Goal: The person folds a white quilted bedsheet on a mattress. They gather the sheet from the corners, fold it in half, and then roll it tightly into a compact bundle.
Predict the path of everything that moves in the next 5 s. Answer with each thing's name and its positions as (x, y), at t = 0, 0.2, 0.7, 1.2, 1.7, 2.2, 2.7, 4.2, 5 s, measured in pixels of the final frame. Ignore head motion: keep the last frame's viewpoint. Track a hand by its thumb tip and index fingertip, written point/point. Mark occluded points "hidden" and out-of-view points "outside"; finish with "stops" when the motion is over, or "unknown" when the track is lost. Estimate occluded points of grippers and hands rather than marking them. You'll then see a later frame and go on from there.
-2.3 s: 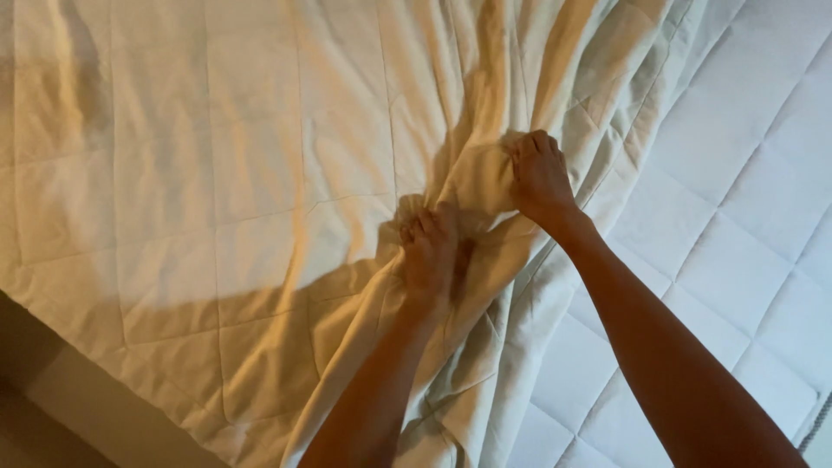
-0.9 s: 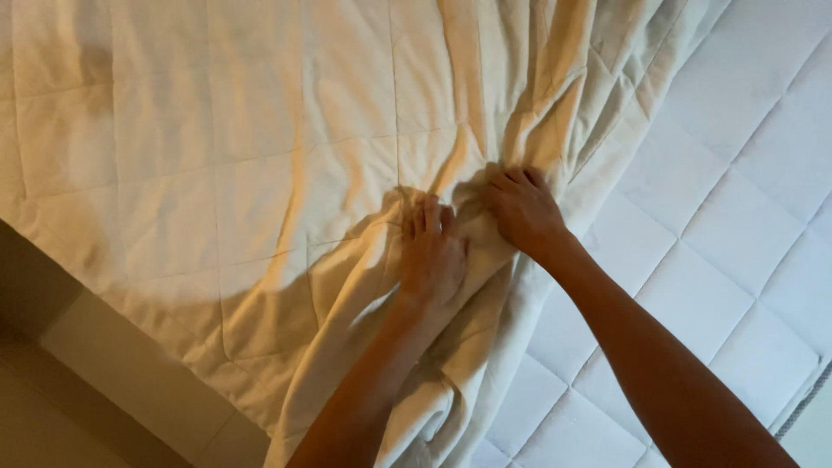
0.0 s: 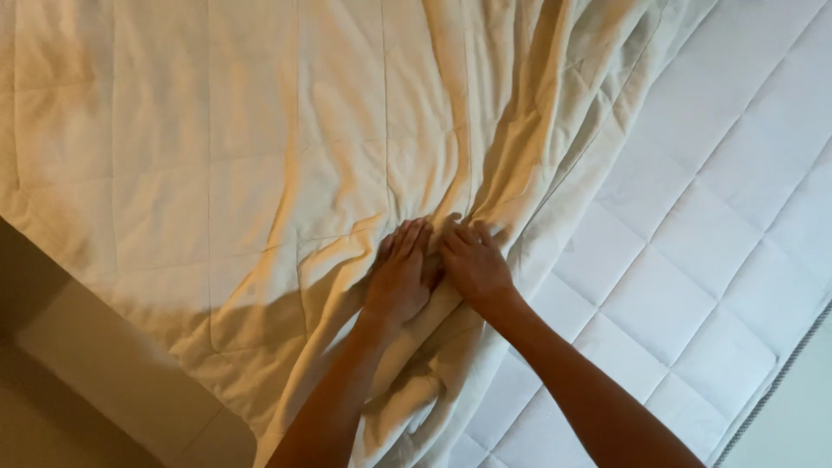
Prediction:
white quilted bedsheet: (354, 137) (353, 133) (348, 129) (337, 144) (333, 152) (334, 185) (328, 189) (342, 234) (328, 291)
left hand: (438, 266)/(428, 224) (445, 282)/(425, 231) (418, 295)/(416, 246) (363, 322)/(348, 290) (327, 340)/(322, 310) (332, 361)/(319, 335) (325, 381)/(308, 356) (324, 461)/(307, 444) outside
right hand: (451, 259)/(447, 247) (465, 268)/(460, 261) (444, 294)/(436, 276) (431, 293)/(426, 288) (394, 328)/(392, 314) (402, 350)/(404, 343) (368, 397)/(358, 373) (357, 440)/(349, 427) outside/(417, 461)

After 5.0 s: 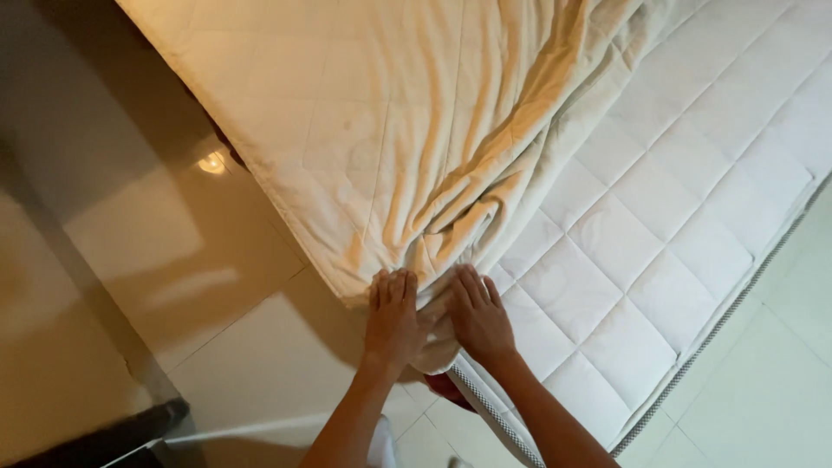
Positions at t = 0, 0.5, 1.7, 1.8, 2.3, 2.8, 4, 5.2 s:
white quilted bedsheet: (422, 91) (439, 117) (424, 217) (410, 216) (468, 210) (465, 223) (471, 212) (458, 222)
left hand: (435, 313)/(409, 271) (446, 319)/(407, 272) (441, 322)/(395, 281) (434, 319)/(389, 280) (444, 299)/(411, 262) (449, 317)/(424, 280) (428, 299)/(408, 283) (434, 305)/(421, 294)
right hand: (452, 303)/(454, 273) (453, 312)/(454, 281) (439, 306)/(429, 281) (436, 306)/(423, 281) (449, 292)/(443, 267) (454, 311)/(454, 274) (445, 288)/(449, 271) (471, 293)/(464, 272)

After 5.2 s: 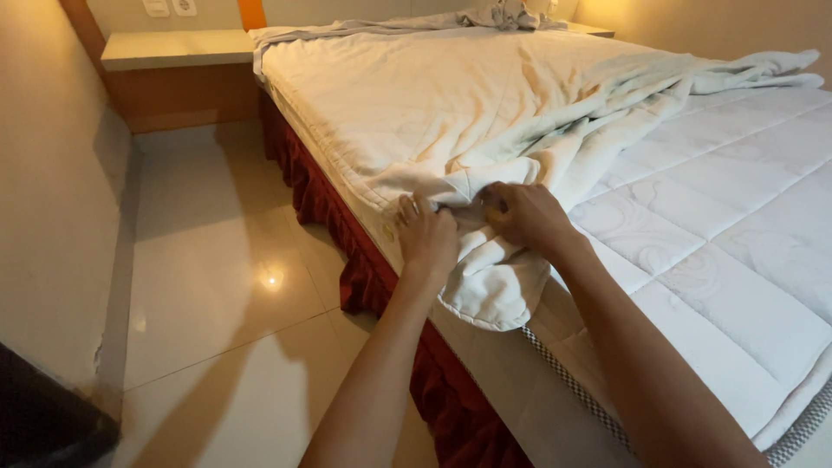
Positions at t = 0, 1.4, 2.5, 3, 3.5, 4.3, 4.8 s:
white quilted bedsheet: (481, 94) (456, 104) (467, 108) (464, 113) (462, 118) (460, 120) (454, 122)
left hand: (454, 234)/(441, 225) (426, 246)/(427, 239) (440, 256)/(458, 226) (440, 259)/(453, 244) (479, 244)/(464, 238) (483, 259)/(476, 247) (494, 265)/(479, 263)
right hand: (496, 205)/(489, 193) (486, 218)/(476, 200) (505, 222)/(495, 213) (508, 228)/(502, 226) (538, 212)/(522, 209) (494, 232)/(499, 230) (534, 255)/(503, 230)

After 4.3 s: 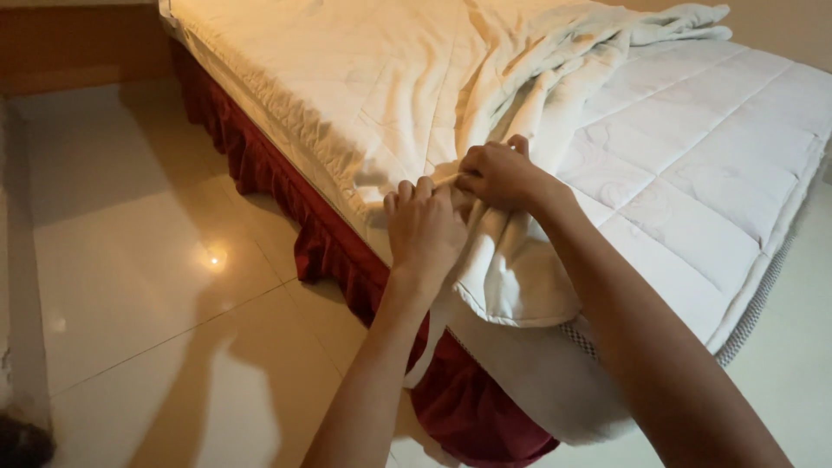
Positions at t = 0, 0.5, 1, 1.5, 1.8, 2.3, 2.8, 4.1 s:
white quilted bedsheet: (422, 58) (419, 58) (437, 55) (439, 61) (440, 69) (446, 78) (455, 81) (450, 54)
left hand: (455, 209)/(446, 198) (468, 213)/(452, 213) (500, 214)/(466, 226) (512, 225)/(486, 240) (552, 269)/(552, 251) (561, 296)/(568, 294) (594, 270)/(564, 278) (472, 182)/(467, 172)
right hand: (462, 182)/(466, 180) (508, 200)/(475, 176) (504, 218)/(519, 201) (543, 217)/(550, 230) (603, 208)/(609, 214) (612, 240)/(608, 228) (626, 295)/(600, 266) (551, 162)/(528, 144)

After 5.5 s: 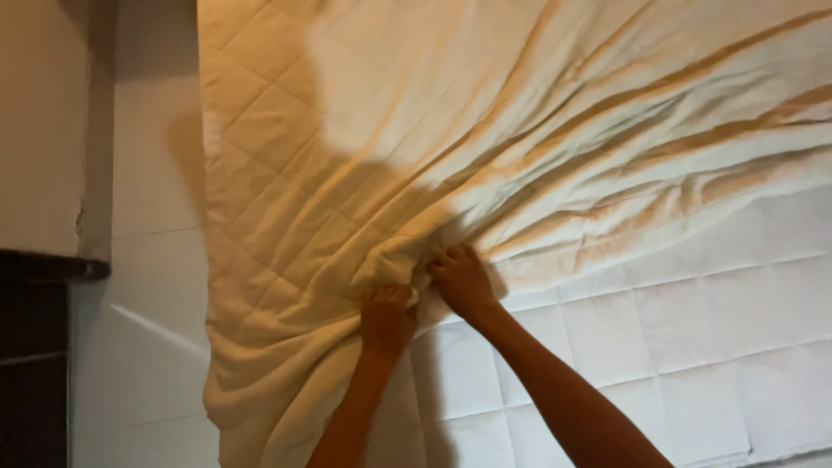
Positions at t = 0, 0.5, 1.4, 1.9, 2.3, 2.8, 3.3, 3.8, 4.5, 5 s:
white quilted bedsheet: (494, 130) (448, 132) (477, 139) (489, 137) (496, 133) (497, 130) (500, 127) (515, 136) (519, 130) (552, 115)
left hand: (419, 308)/(414, 302) (410, 274)/(384, 265) (452, 265)/(442, 268) (488, 235)/(480, 234) (504, 229)/(488, 207) (498, 237)/(493, 229) (535, 208)/(529, 191) (568, 219)/(560, 207) (603, 200)/(591, 184) (594, 198)/(587, 188)
right hand: (437, 277)/(432, 273) (439, 245)/(436, 217) (498, 219)/(485, 205) (507, 219)/(501, 206) (527, 196)/(515, 170) (545, 200)/(541, 199) (568, 185)/(562, 177) (613, 178)/(602, 158) (614, 191)/(620, 190) (652, 156)/(650, 153)

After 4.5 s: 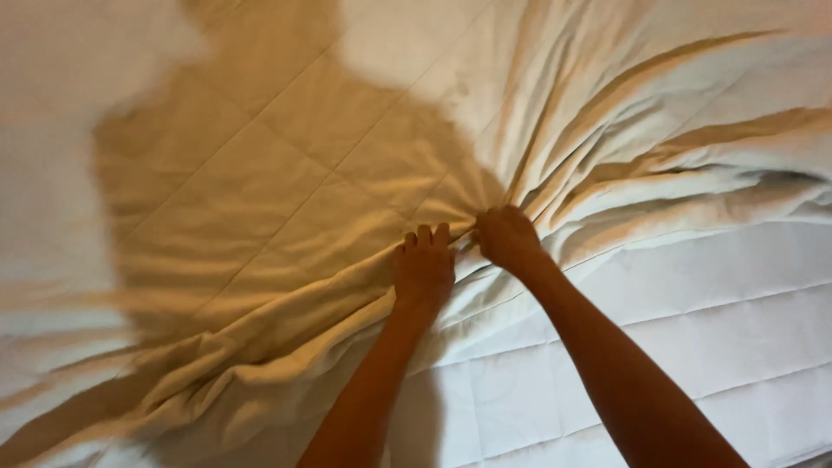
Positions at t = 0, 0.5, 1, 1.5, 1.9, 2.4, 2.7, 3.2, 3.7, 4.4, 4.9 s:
white quilted bedsheet: (364, 156) (410, 138) (468, 136) (488, 120) (478, 114) (468, 116) (471, 114) (477, 106) (475, 101) (479, 102) (500, 98)
left hand: (453, 252)/(442, 231) (453, 243)/(447, 230) (513, 232)/(507, 215) (547, 227)/(539, 204) (548, 225)/(539, 206) (539, 223)/(526, 210) (539, 219)/(525, 209) (533, 216)/(522, 207) (532, 218)/(518, 208) (527, 218)/(514, 209) (526, 218)/(511, 209)
right hand: (476, 236)/(484, 235) (524, 196)/(523, 191) (560, 202)/(553, 187) (559, 197)/(553, 192) (557, 210)/(561, 199) (602, 189)/(598, 189) (653, 162)/(644, 147) (652, 166)/(643, 143) (655, 175)/(669, 152) (665, 180)/(659, 174) (677, 196)/(676, 194)

